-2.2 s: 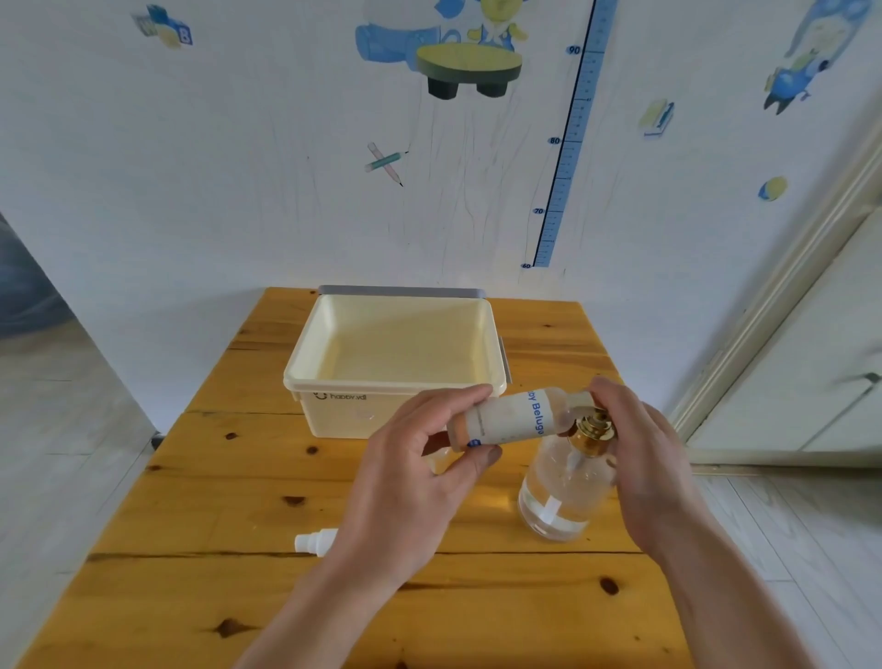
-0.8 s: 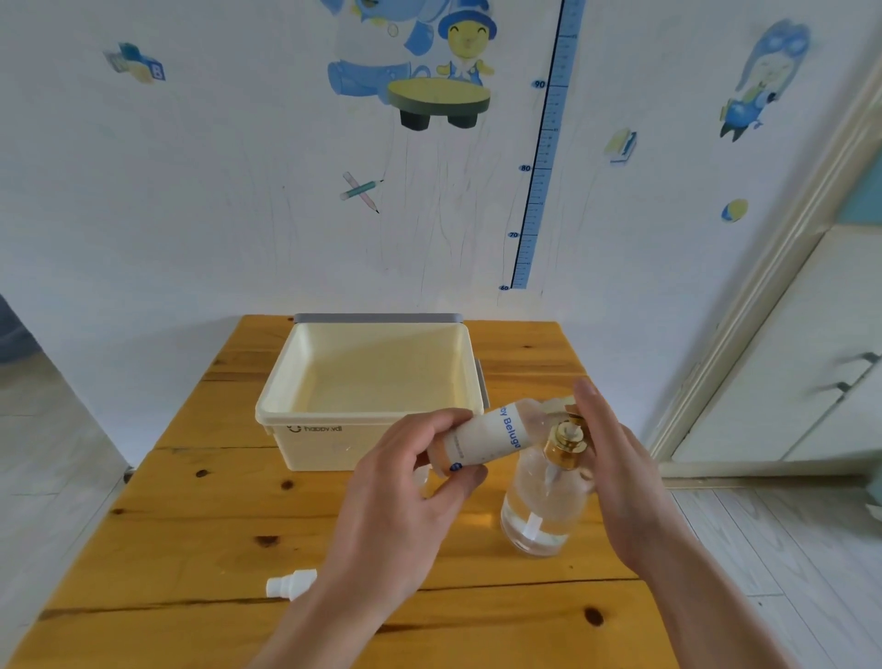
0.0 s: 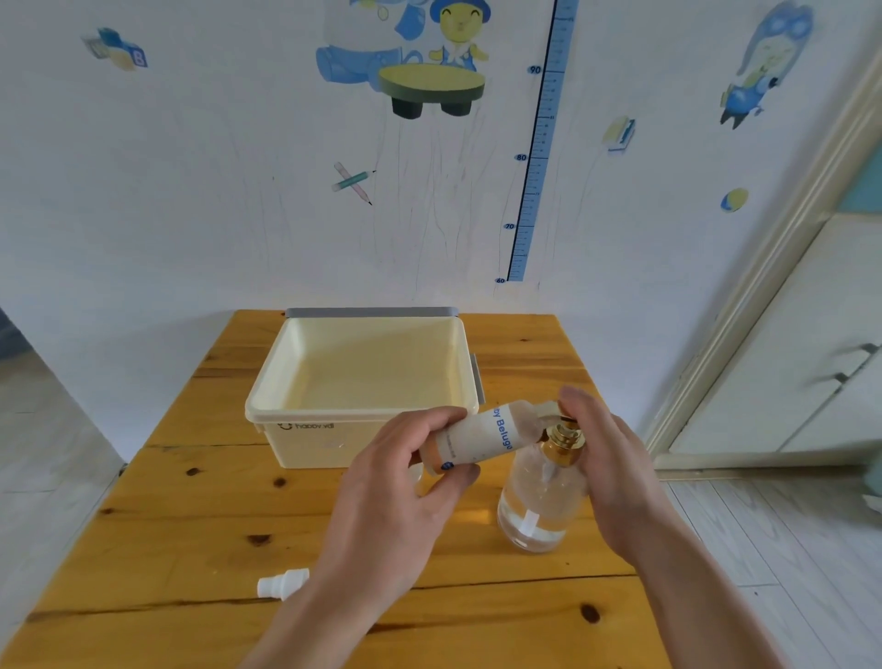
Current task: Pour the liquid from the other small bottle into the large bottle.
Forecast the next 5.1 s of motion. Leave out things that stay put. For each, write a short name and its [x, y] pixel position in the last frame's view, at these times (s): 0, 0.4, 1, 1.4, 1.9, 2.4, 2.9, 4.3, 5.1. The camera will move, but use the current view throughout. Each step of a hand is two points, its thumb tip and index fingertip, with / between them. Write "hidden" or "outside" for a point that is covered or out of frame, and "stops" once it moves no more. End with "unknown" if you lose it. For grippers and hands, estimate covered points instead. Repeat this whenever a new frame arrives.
left hand: [482, 468]/[474, 413] [477, 463]/[474, 405] [487, 479]/[476, 422] [487, 474]/[474, 417] [492, 479]/[479, 425] [486, 485]/[475, 428] [483, 479]/[476, 421] [487, 485]/[477, 428] [485, 482]/[477, 431]
right hand: [560, 391]/[549, 454] [560, 393]/[561, 463] [567, 385]/[541, 406] [560, 380]/[524, 411] [560, 383]/[535, 425] [554, 391]/[559, 442] [562, 313]/[526, 365] [521, 377]/[494, 385] [520, 369]/[495, 392]

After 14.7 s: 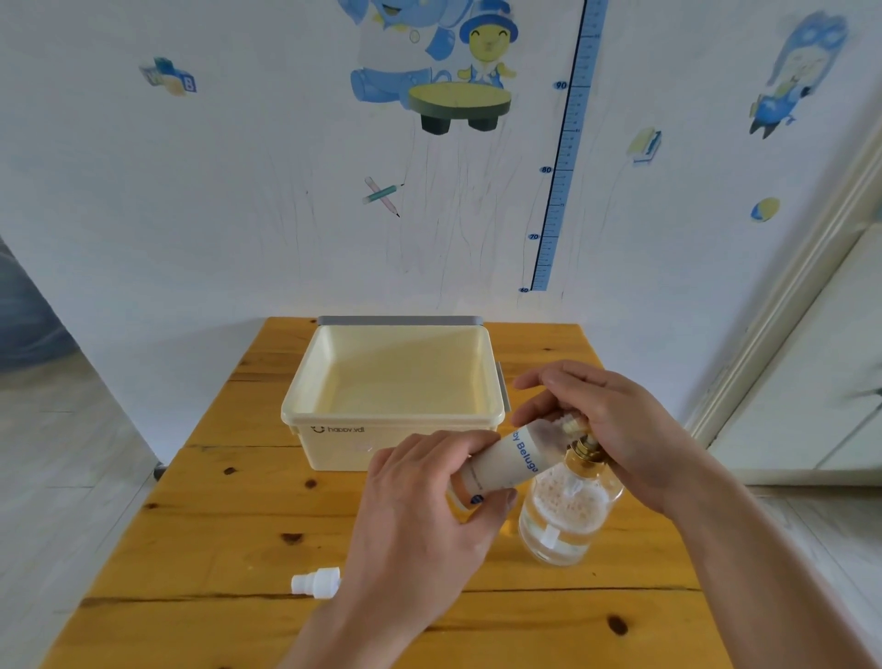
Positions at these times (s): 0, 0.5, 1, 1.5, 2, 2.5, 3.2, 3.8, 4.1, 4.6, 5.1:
right hand: [548, 373]/[515, 388] [551, 384]/[517, 388] [550, 381]/[517, 395] [545, 375]/[517, 397] [542, 360]/[514, 408] [549, 380]/[516, 391] [545, 375]/[516, 407] [547, 370]/[516, 412] stops

